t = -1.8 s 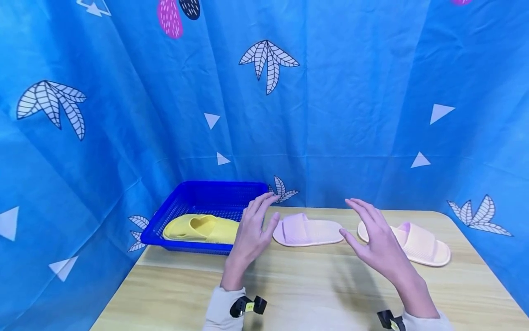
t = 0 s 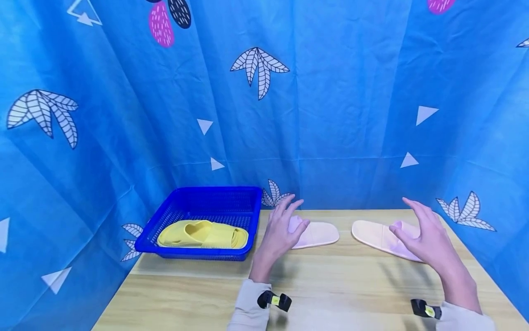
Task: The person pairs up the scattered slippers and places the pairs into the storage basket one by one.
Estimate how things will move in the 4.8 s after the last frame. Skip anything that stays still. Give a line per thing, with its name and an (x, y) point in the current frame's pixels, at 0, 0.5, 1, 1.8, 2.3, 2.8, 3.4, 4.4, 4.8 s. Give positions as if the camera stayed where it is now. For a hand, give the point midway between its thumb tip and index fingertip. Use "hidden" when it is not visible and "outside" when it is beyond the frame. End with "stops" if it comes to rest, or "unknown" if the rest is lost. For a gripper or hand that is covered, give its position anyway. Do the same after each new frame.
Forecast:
pink slipper: (308, 234) (308, 234) (308, 234) (305, 232) (305, 232) (305, 233) (305, 231) (310, 225) (315, 226)
pink slipper: (392, 240) (392, 240) (392, 240) (389, 237) (388, 238) (387, 239) (388, 241) (388, 233) (383, 233)
left hand: (304, 212) (304, 218) (303, 224) (298, 230) (294, 231) (294, 231) (295, 230) (298, 224) (301, 225)
right hand: (397, 212) (405, 226) (407, 235) (404, 239) (404, 240) (400, 244) (402, 243) (401, 239) (396, 238)

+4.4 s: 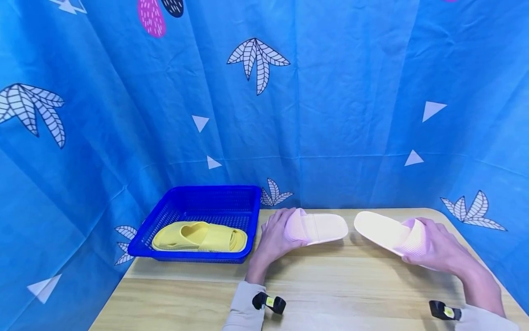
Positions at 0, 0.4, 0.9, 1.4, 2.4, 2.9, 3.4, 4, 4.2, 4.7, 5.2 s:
pink slipper: (312, 228) (317, 228) (319, 229) (322, 230) (329, 234) (332, 237) (333, 239) (334, 241) stops
pink slipper: (396, 236) (391, 237) (387, 237) (382, 236) (376, 239) (374, 241) (367, 243) (361, 246) (357, 247) (356, 248) (352, 248)
left hand: (299, 226) (302, 227) (304, 227) (306, 228) (314, 232) (316, 235) (319, 237) (323, 238) (326, 239) (329, 240) (331, 240)
right hand: (407, 241) (402, 240) (396, 240) (389, 239) (379, 238) (374, 240) (366, 242) (359, 244) (357, 246) (354, 246) (350, 247)

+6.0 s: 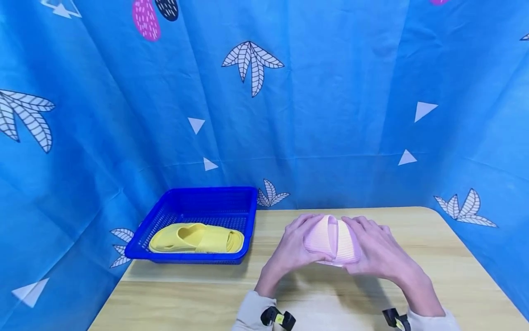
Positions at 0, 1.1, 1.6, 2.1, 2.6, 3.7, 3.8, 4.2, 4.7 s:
pink slipper: (329, 238) (327, 236) (329, 235) (328, 233) (325, 234) (320, 239) stops
left hand: (324, 238) (314, 235) (294, 235) (272, 238) (253, 241) (214, 248) (211, 248) (198, 250) (190, 254)

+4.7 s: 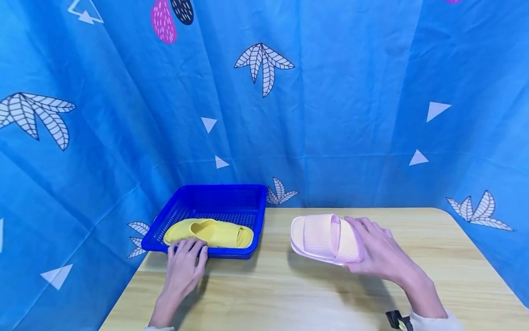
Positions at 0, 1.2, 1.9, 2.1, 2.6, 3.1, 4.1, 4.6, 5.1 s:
pink slipper: (325, 237) (306, 225) (285, 206) (276, 202) (258, 197) (238, 193) (215, 198) (211, 202) (211, 207)
pink slipper: (342, 247) (322, 234) (301, 215) (291, 210) (272, 204) (252, 201) (227, 205) (222, 207) (223, 210)
right hand: (341, 244) (321, 230) (300, 212) (291, 207) (273, 201) (252, 198) (228, 202) (222, 205) (220, 211)

